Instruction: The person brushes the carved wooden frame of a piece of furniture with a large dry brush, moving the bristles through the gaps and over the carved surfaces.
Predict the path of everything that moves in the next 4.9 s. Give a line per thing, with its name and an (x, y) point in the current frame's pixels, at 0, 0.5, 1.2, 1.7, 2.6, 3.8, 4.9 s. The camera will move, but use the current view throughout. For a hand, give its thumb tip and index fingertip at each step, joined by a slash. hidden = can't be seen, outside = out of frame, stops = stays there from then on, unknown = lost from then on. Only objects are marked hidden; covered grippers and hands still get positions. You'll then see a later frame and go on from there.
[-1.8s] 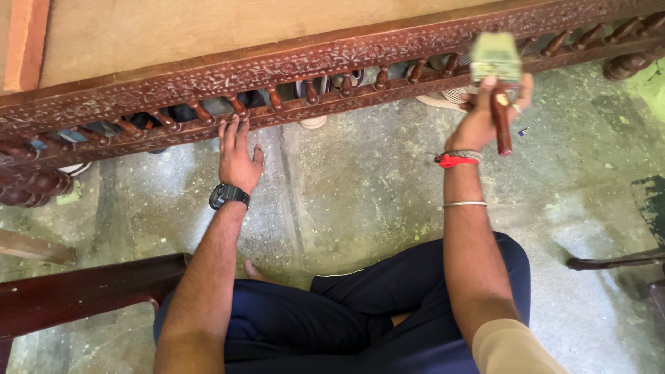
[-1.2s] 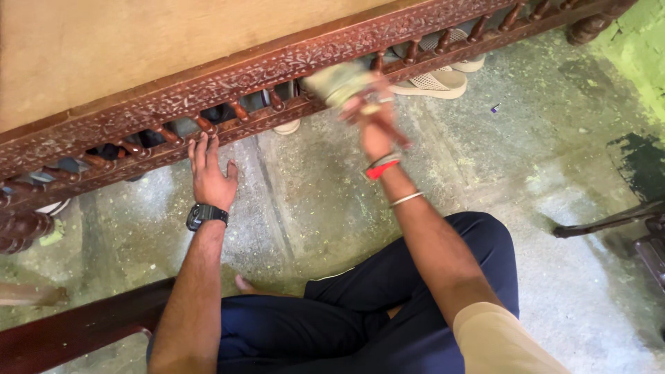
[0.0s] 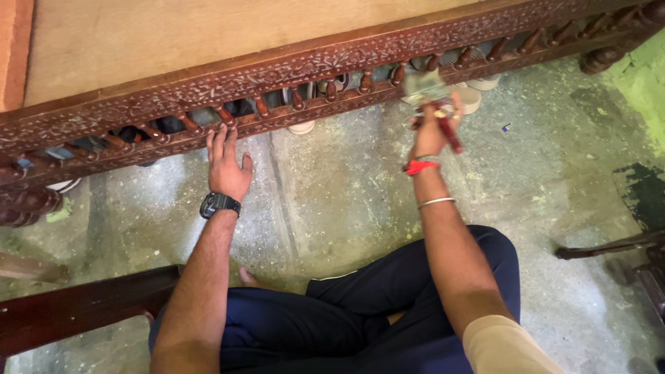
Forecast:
wide paintbrush with red handle: (433, 105) (386, 118) (324, 160) (408, 124) (358, 130) (453, 87) (394, 95)
left hand: (246, 156)/(233, 129) (246, 156)/(234, 129) (247, 157)/(235, 130) (247, 157)/(234, 129) (247, 156)/(234, 128) (250, 158)/(239, 129) (253, 159)/(247, 139)
right hand: (429, 100)/(456, 93) (384, 119)/(399, 102) (321, 166)/(327, 141) (401, 118)/(425, 112) (349, 124)/(362, 113) (449, 80)/(473, 68) (382, 95)/(413, 70)

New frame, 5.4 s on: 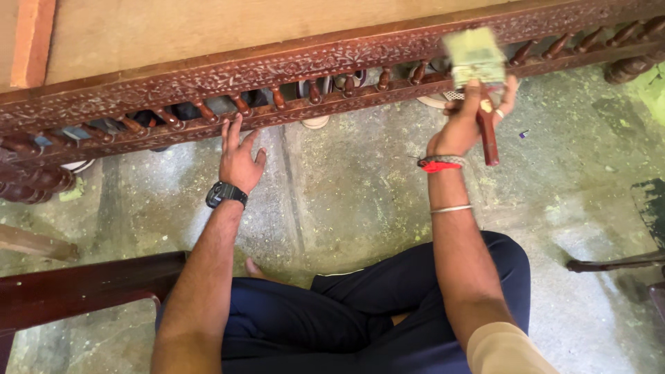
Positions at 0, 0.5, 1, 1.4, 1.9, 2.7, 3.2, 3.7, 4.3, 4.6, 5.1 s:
wide paintbrush with red handle: (482, 89) (368, 100) (412, 94) (363, 101) (308, 118) (298, 124) (380, 106) (298, 137) (282, 135) (273, 139) (118, 144)
left hand: (262, 152)/(258, 133) (262, 153)/(257, 134) (262, 152)/(257, 135) (260, 153)/(256, 136) (261, 154)/(257, 137) (261, 154)/(258, 138) (264, 150)/(259, 135) (292, 139)/(294, 112) (279, 127)/(302, 114) (288, 136)/(290, 121) (108, 130)/(117, 118)
right hand: (473, 82)/(508, 76) (356, 105)/(380, 73) (401, 83)/(414, 80) (353, 95)/(374, 81) (301, 130)/(315, 97) (293, 130)/(314, 101) (365, 97)/(398, 88) (288, 144)/(303, 111) (283, 185)/(302, 127) (303, 173)/(306, 140) (302, 176)/(301, 157)

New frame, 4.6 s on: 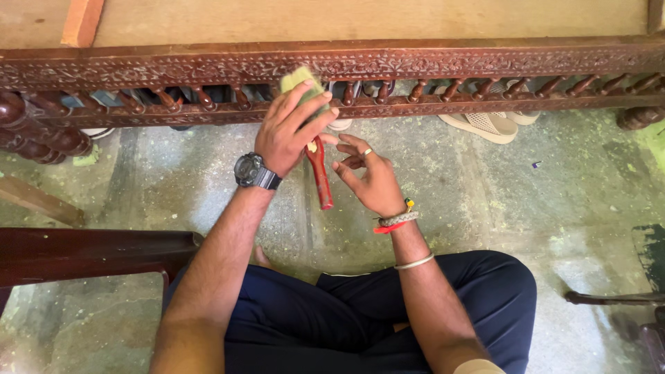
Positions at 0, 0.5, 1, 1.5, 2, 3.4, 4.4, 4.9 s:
wide paintbrush with red handle: (310, 131) (155, 111) (302, 124) (229, 114) (265, 109) (192, 113) (230, 111) (286, 109)
left hand: (324, 130)/(330, 115) (150, 97)/(158, 86) (308, 126)/(304, 105) (238, 101)/(227, 83) (272, 107)/(268, 92) (199, 99)/(189, 89) (240, 107)/(230, 90) (300, 114)/(297, 94)
right hand: (334, 168)/(342, 136) (331, 171)/(333, 152) (332, 171)/(333, 156) stops

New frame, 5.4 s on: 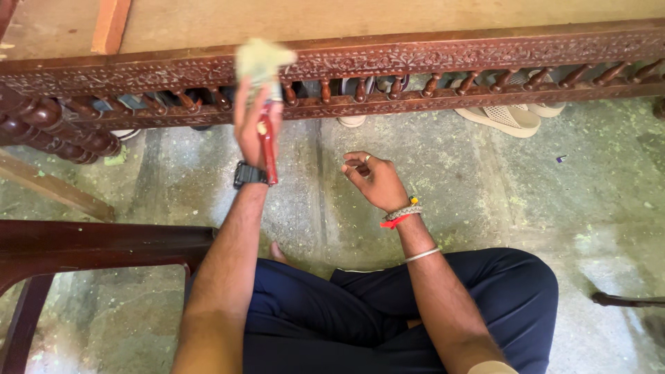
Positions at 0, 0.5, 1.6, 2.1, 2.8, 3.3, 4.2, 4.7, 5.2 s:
wide paintbrush with red handle: (264, 109) (312, 116) (223, 114) (290, 113) (295, 111) (214, 109) (275, 113) (277, 104) (323, 121)
left hand: (276, 105)/(269, 87) (321, 122)/(322, 102) (218, 104)/(204, 91) (289, 105)/(291, 85) (303, 110)/(307, 99) (211, 98)/(207, 82) (273, 104)/(263, 83) (282, 101)/(282, 84) (308, 125)/(320, 101)
right hand: (344, 169)/(347, 158) (345, 169)/(347, 156) (345, 168)/(348, 157) (346, 170)/(348, 159) (343, 171)/(346, 160) (344, 171)/(347, 161) (339, 173)/(353, 137) (338, 174)/(347, 141) (308, 162)/(346, 104)

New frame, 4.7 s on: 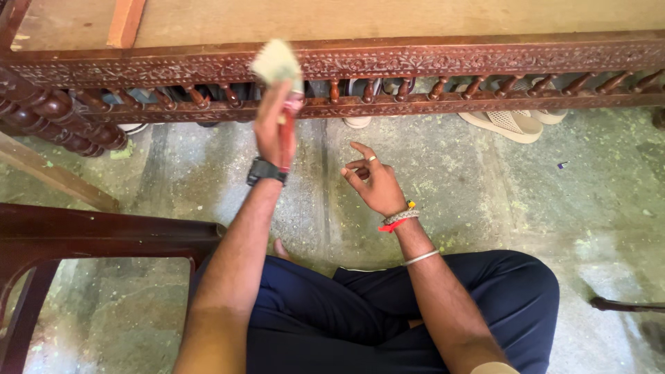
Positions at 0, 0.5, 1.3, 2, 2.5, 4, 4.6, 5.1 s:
wide paintbrush with red handle: (285, 103) (331, 120) (513, 95) (424, 96) (554, 85) (555, 98) (429, 111) (581, 105)
left hand: (290, 99)/(290, 83) (316, 125)/(329, 101) (263, 100)/(223, 78) (286, 131)/(260, 100) (290, 135)/(267, 103) stops
right hand: (344, 173)/(353, 141) (316, 161)/(355, 104) (510, 93)/(517, 83) (415, 98)/(416, 81) (550, 85)/(555, 75) (549, 94)/(558, 87) (425, 125)/(429, 108) (572, 102)/(586, 95)

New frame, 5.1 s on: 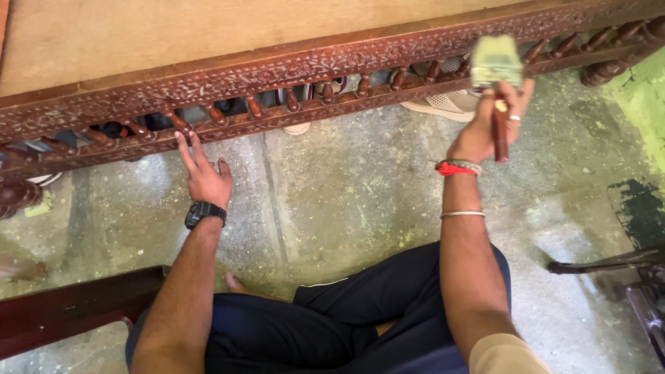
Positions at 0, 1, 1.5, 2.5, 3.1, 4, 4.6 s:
wide paintbrush with red handle: (499, 91) (409, 109) (412, 107) (417, 113) (479, 119) (352, 147) (444, 123)
right hand: (491, 89)/(501, 82) (398, 112)/(404, 105) (410, 106)/(416, 99) (409, 115)/(417, 105) (480, 120)/(486, 117) (353, 153)/(355, 140) (444, 121)/(446, 118)

